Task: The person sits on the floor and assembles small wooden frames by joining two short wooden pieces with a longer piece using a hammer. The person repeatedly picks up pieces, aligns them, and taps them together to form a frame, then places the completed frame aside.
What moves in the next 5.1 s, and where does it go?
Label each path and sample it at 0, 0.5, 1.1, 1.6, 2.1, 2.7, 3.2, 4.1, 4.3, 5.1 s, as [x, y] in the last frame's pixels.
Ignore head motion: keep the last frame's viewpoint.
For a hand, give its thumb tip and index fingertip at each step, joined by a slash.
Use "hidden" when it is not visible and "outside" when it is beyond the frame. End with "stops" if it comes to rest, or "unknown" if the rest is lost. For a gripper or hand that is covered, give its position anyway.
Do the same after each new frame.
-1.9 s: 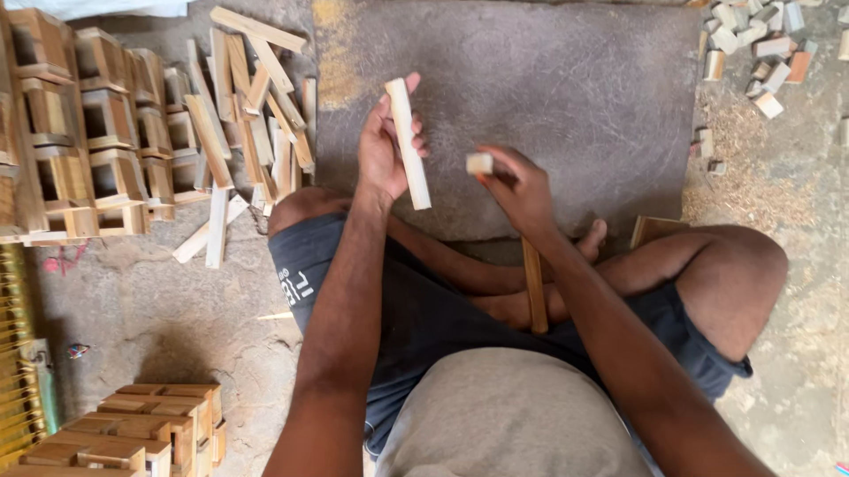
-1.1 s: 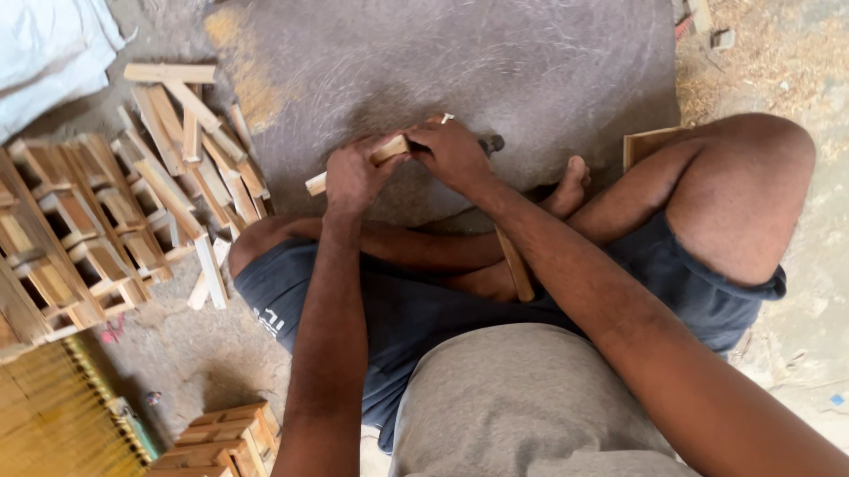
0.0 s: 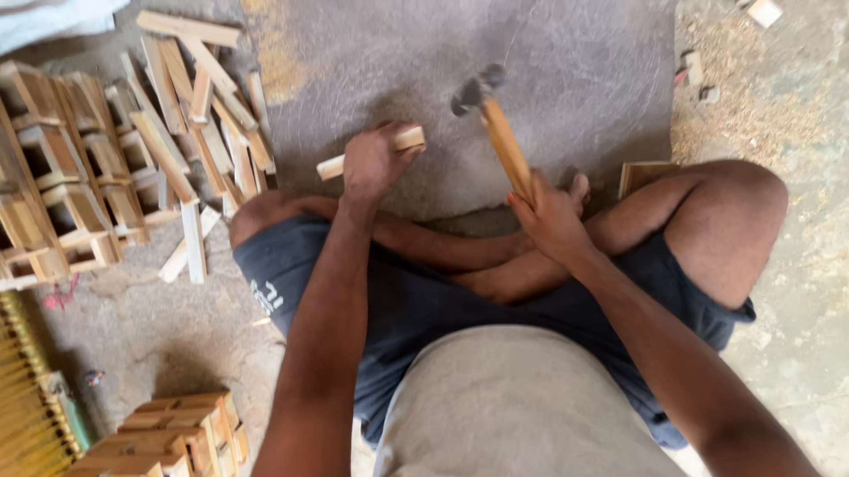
hammer with wooden handle: [507, 152] [531, 215] [531, 215] [531, 215] [531, 215] [531, 215] [535, 153] [527, 226] [538, 229] [538, 229]
long tan wooden slat: [371, 152] [424, 142] [423, 145] [437, 129] [385, 120] [418, 124] [412, 133] [423, 126] [435, 126] [435, 126]
short tan wooden block: [417, 143] [388, 107] [397, 105] [387, 112] [339, 143] [381, 129] [374, 139] [472, 110] [480, 113] [480, 113]
short white wooden block: hidden hidden outside [578, 80] [446, 124] [461, 122] [457, 133] [370, 133] [378, 134] [378, 134]
long white wooden slat: [194, 242] [194, 242] [194, 242] [194, 242] [194, 242] [194, 242] [194, 242] [194, 242] [194, 242] [240, 212]
left hand: [420, 138]/[406, 118] [367, 133]/[352, 136] [365, 131]/[350, 133] [443, 134]/[449, 125] [426, 115]/[415, 90] [447, 134]/[445, 108] [450, 140]/[443, 108] [361, 138]/[365, 109] [295, 139]/[281, 118] [267, 246]/[277, 224]
right hand: [511, 201]/[524, 181] [700, 63]/[700, 47] outside [578, 94]/[574, 66] [445, 138]/[442, 114] [447, 142]/[448, 111] [522, 198]/[529, 196] [515, 225]/[524, 211] [625, 185]/[605, 179] [495, 250]/[481, 236]

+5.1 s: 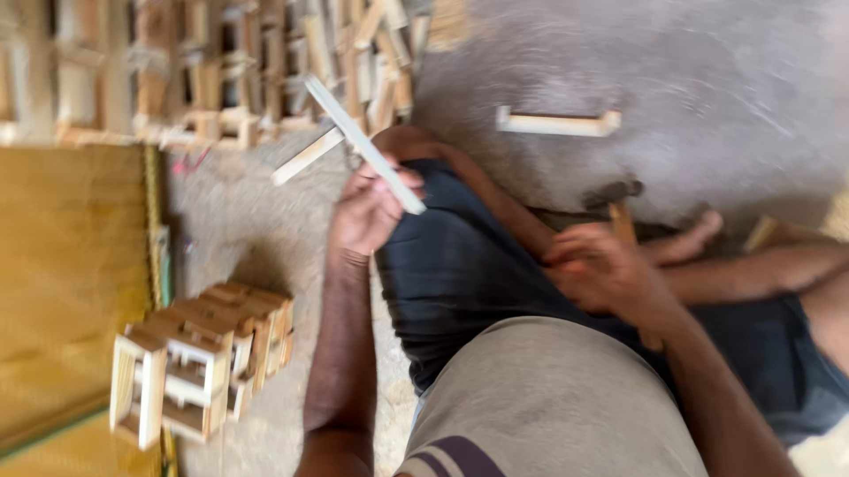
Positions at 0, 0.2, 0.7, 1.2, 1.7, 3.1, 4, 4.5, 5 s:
hammer with wooden handle: [625, 238] [625, 238] [625, 238] [625, 238] [625, 238] [761, 213] [645, 184] [689, 161] [627, 164]
long white wooden slat: [365, 146] [517, 132] [608, 143] [542, 102] [549, 111] [545, 119] [560, 106] [547, 99] [567, 101]
left hand: [379, 184]/[394, 167] [514, 179]/[535, 165] [554, 143]/[547, 120] [592, 118]/[590, 95] [584, 128]/[585, 99] [589, 135]/[598, 75] [543, 114]/[545, 65] [573, 124]/[570, 102] [575, 121]/[577, 101]
right hand: [583, 261]/[570, 244] [546, 230]/[556, 203] [637, 197]/[646, 179] [675, 193]/[711, 158] [605, 165]/[611, 145] [685, 254]/[721, 226] [626, 211]/[631, 224] [648, 192]/[647, 200] [606, 191]/[603, 199]

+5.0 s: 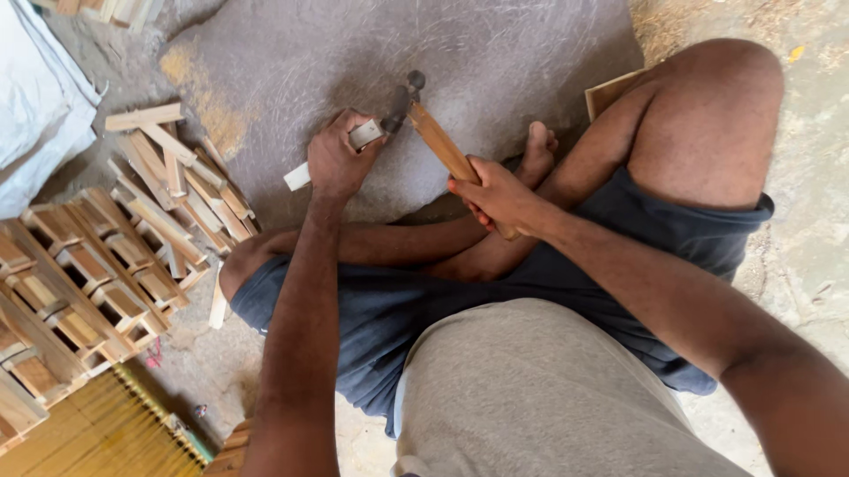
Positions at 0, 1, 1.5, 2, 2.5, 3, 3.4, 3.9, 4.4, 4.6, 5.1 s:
hammer with wooden handle: [444, 148] [438, 140] [439, 182] [450, 171] stops
long tan wooden slat: hidden hidden [62, 405] outside outside outside hidden hidden hidden hidden hidden
short tan wooden block: hidden hidden [196, 383] outside outside hidden hidden hidden hidden hidden hidden
short white wooden block: hidden hidden [62, 323] outside outside hidden hidden hidden hidden hidden hidden
long white wooden slat: [334, 155] [328, 156] [17, 472] outside outside outside hidden hidden hidden hidden hidden
long pale wooden slat: [218, 301] [218, 301] [218, 301] [218, 301] [218, 301] [218, 301] [204, 304] [183, 310] [292, 168] [301, 160] [310, 172]
left hand: [384, 136]/[372, 120] [388, 133]/[369, 117] [146, 352]/[123, 362] outside outside [224, 302]/[218, 299] [211, 263]/[210, 260] [207, 259]/[226, 247] [241, 134]/[273, 130] [264, 126]/[291, 124] [276, 122]/[306, 122]
right hand: [446, 182]/[455, 185] [472, 171]/[479, 152] [456, 195]/[468, 174] [456, 153]/[464, 128] [465, 159]/[471, 132] [502, 129]/[504, 108] [499, 72]/[503, 62] [455, 75]/[459, 72] [478, 152]/[474, 127] [525, 88]/[521, 64] outside

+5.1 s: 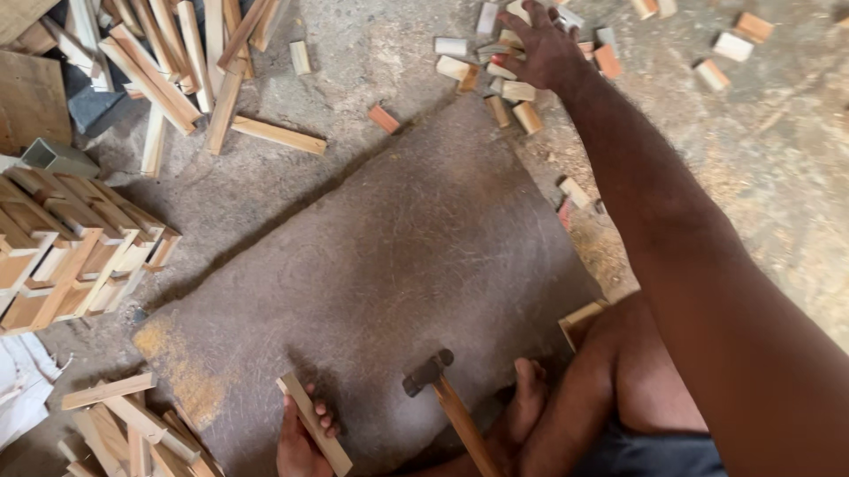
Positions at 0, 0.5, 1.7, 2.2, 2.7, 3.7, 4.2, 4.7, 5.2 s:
long pale wooden slat: [314, 423] [316, 467] outside outside [323, 476] [335, 435] [344, 409] [336, 408] [287, 448]
handful of short wooden blocks: [537, 46] [626, 255] [644, 239] stops
short pale wooden block: hidden hidden [380, 437] [369, 415] [367, 419] [273, 411] [292, 409] [279, 463] outside
short white wooden block: hidden hidden [695, 250] [695, 250] [695, 250] [695, 250] [700, 202] [640, 334] [372, 415]
left hand: [284, 395]/[312, 385] [291, 411]/[315, 394] [306, 437]/[292, 413] [373, 431]/[356, 405] [370, 424]/[355, 404] [279, 425]/[268, 433] [289, 403]/[268, 402] [350, 429]/[345, 408] [295, 449]/[277, 420]
right hand: [502, 67]/[508, 25] [624, 234]/[622, 218] [386, 453]/[373, 427] [378, 413]/[373, 397] [424, 425]/[430, 384] outside/[515, 439] [696, 202]/[704, 176] [657, 362]/[663, 334] [375, 437]/[361, 413]

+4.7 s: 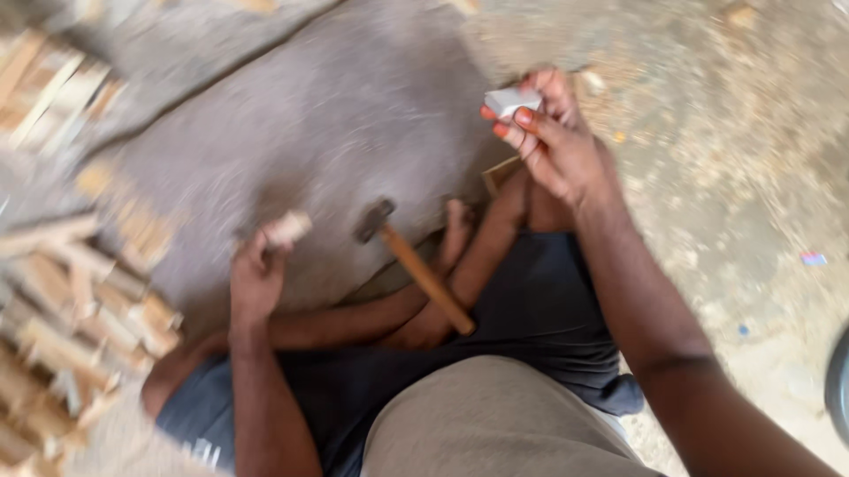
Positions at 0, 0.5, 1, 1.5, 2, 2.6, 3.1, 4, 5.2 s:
hammer with wooden handle: [418, 269] [418, 269] [418, 269] [418, 269] [449, 261] [417, 281] [406, 296] [406, 296] [403, 278]
long pale wooden slat: [272, 236] [226, 263] [261, 266] [259, 266] [265, 262] [289, 225] [293, 245] stops
short pale wooden block: [218, 274] [204, 316] [218, 296] [216, 295] [222, 292] [322, 196] [309, 222] [309, 222] [317, 214]
short white wooden block: [512, 102] [306, 240] [307, 241] [302, 241] [306, 240] [236, 262] [240, 285] [240, 285] hidden
long yellowish wooden slat: hidden hidden hidden hidden hidden hidden hidden [255, 222] [273, 242]
left hand: [285, 238]/[280, 223] [233, 241]/[215, 221] [307, 247]/[291, 225] [306, 245]/[291, 228] [310, 243]/[294, 229] [245, 276]/[224, 263] [121, 316]/[110, 316] [264, 219]/[264, 197] [315, 223]/[300, 203]
right hand: [521, 115]/[525, 91] [309, 253]/[295, 231] [312, 247]/[302, 232] [368, 249]/[377, 221] [381, 276]/[376, 258] [417, 284]/[414, 249] [395, 285]/[381, 250] [393, 280]/[387, 256] [389, 289]/[389, 262]

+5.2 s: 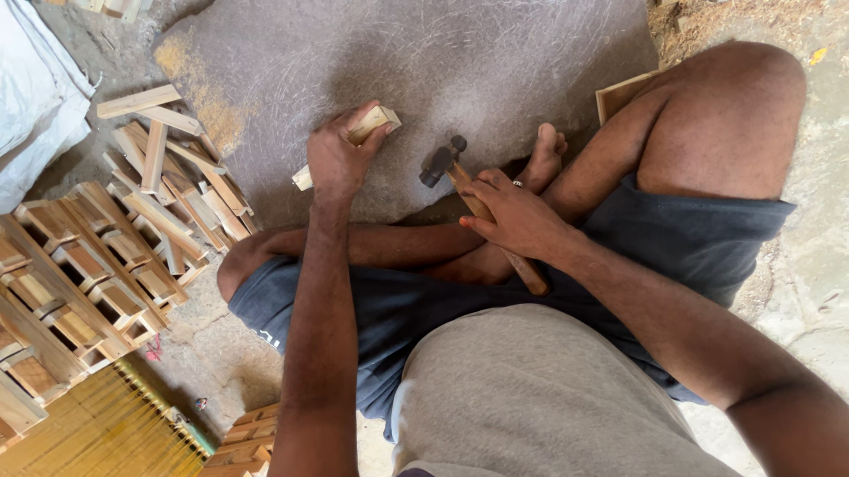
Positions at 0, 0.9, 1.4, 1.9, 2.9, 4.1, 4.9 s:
hammer with wooden handle: [482, 212] [483, 207] [463, 162] [452, 149] [484, 133] [493, 180] [435, 206]
long pale wooden slat: [361, 146] [363, 141] hidden hidden hidden hidden [392, 153]
long yellowish wooden slat: [342, 147] [344, 145] [336, 152] [341, 146] [316, 132] [333, 140] [341, 173]
left hand: [390, 129]/[375, 101] [393, 127]/[379, 101] [389, 128]/[376, 105] [394, 128]/[376, 110] [376, 112]/[357, 89] [374, 136]/[363, 98] [341, 146]/[333, 120]
right hand: [463, 221]/[467, 187] [481, 222]/[494, 202] [473, 202]/[471, 165] [460, 168]/[463, 143] [472, 155]/[485, 160] [508, 172]/[514, 152] [448, 129]/[452, 96]

